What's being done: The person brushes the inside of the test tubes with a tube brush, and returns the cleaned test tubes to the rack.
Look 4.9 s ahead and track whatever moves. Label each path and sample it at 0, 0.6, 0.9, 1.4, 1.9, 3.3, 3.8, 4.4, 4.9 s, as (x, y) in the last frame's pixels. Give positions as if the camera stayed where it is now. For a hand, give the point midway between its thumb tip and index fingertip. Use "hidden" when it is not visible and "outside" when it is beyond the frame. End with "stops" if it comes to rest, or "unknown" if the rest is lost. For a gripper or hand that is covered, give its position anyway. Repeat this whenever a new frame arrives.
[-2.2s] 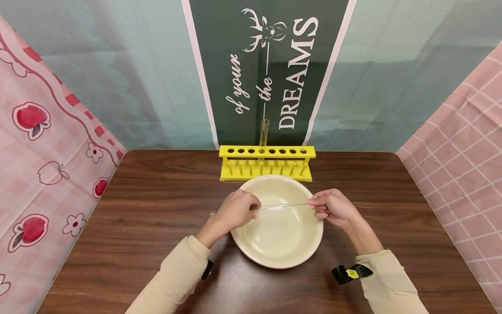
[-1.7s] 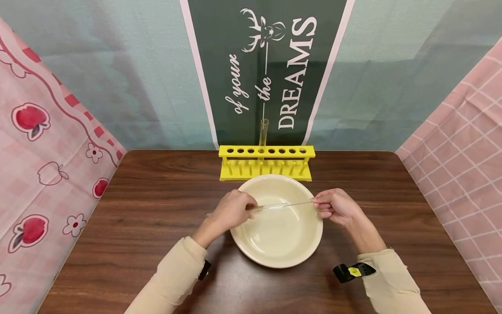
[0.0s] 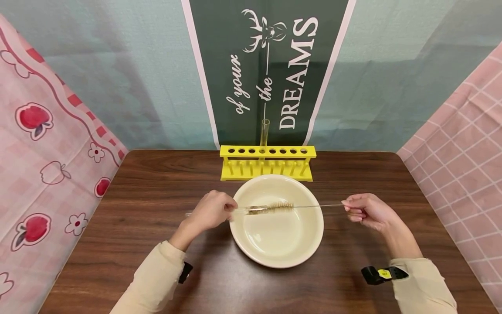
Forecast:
clear glass test tube: (227, 211) (227, 212) (229, 213) (238, 213) (251, 213) (254, 214) stops
wire-handled tube brush: (304, 206) (299, 207) (293, 207) (284, 209) (275, 210) (270, 212) stops
left hand: (238, 216) (238, 216) (241, 217) (252, 218) (262, 218) (262, 219) (262, 217) (262, 216) (263, 221)
right hand: (353, 207) (347, 209) (339, 210) (329, 212) (320, 212) (313, 211) stops

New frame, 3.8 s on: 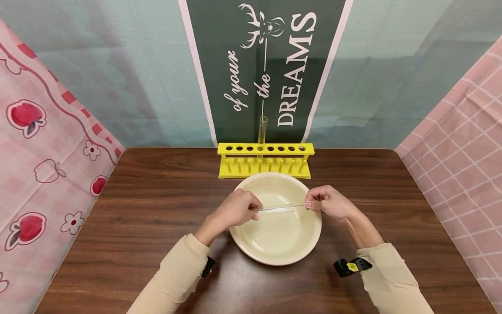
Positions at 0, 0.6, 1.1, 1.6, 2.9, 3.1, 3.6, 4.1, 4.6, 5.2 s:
clear glass test tube: (253, 212) (252, 211) (253, 213) (254, 214) (252, 211) (252, 211) (252, 211) (253, 213) (247, 211) (237, 213)
wire-handled tube brush: (268, 209) (266, 208) (268, 210) (269, 210) (267, 208) (265, 208) (266, 209) (267, 210) (277, 207) (284, 207)
right hand: (313, 208) (309, 210) (312, 211) (313, 212) (312, 209) (312, 211) (312, 210) (314, 210) (326, 205) (335, 204)

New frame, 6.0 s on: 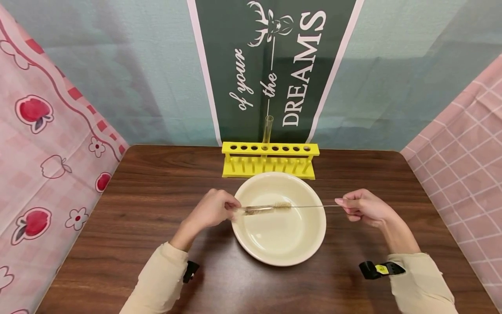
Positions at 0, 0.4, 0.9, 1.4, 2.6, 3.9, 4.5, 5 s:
clear glass test tube: (233, 211) (222, 209) (205, 207) (203, 198) (212, 138) (227, 119) (232, 134) (232, 138)
wire-handled tube brush: (298, 207) (303, 206) (312, 198) (303, 206) (298, 207) stops
left hand: (243, 215) (234, 213) (215, 209) (212, 200) (217, 138) (234, 120) (237, 135) (237, 137)
right hand: (353, 207) (360, 207) (369, 207) (356, 207) (345, 210) stops

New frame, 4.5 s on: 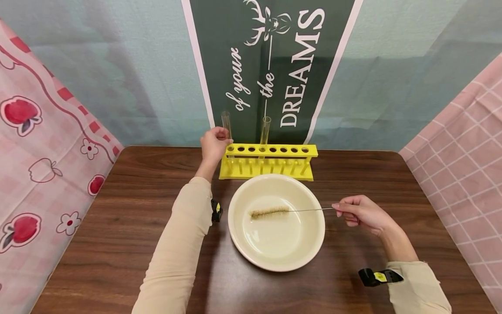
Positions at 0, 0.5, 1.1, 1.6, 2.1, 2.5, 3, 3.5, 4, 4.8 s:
clear glass test tube: (264, 140) (264, 140) (264, 140) (264, 140) (264, 140) (264, 140) (264, 140) (264, 139) (263, 138) (264, 124)
left hand: (234, 136) (234, 139) (230, 143) (241, 148) (259, 137) (265, 134) (270, 137) (271, 136) (270, 135) (272, 119)

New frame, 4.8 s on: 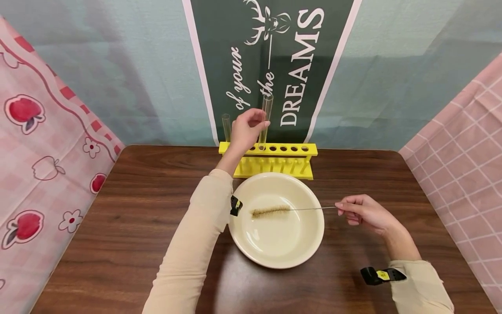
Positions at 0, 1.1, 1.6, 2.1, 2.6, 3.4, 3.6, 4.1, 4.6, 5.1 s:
clear glass test tube: (264, 123) (240, 147) (227, 175) (218, 191) (219, 194) (216, 200) stops
wire-handled tube brush: (299, 209) (298, 209) (298, 210) (298, 209) (301, 208) (313, 196) (313, 194) (311, 196) stops
left hand: (272, 118) (248, 151) (240, 176) (233, 194) (234, 197) (232, 203) (234, 204) stops
right hand: (346, 212) (344, 211) (344, 212) (343, 209) (349, 206) (365, 201) (366, 200) (363, 201) (359, 200) (356, 201)

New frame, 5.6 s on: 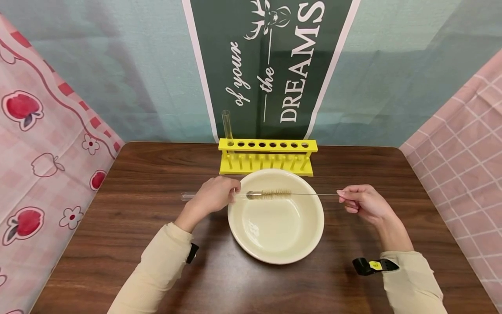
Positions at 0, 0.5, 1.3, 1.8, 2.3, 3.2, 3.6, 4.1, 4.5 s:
clear glass test tube: (221, 196) (226, 195) (232, 193) (236, 195) (244, 198) (249, 198) stops
wire-handled tube brush: (300, 194) (294, 193) (284, 191) (275, 193) (266, 195) stops
left hand: (241, 198) (246, 197) (253, 196) (258, 198) (266, 200) stops
right hand: (347, 198) (342, 196) (330, 194) (320, 194) (308, 196) (302, 200) (305, 199) stops

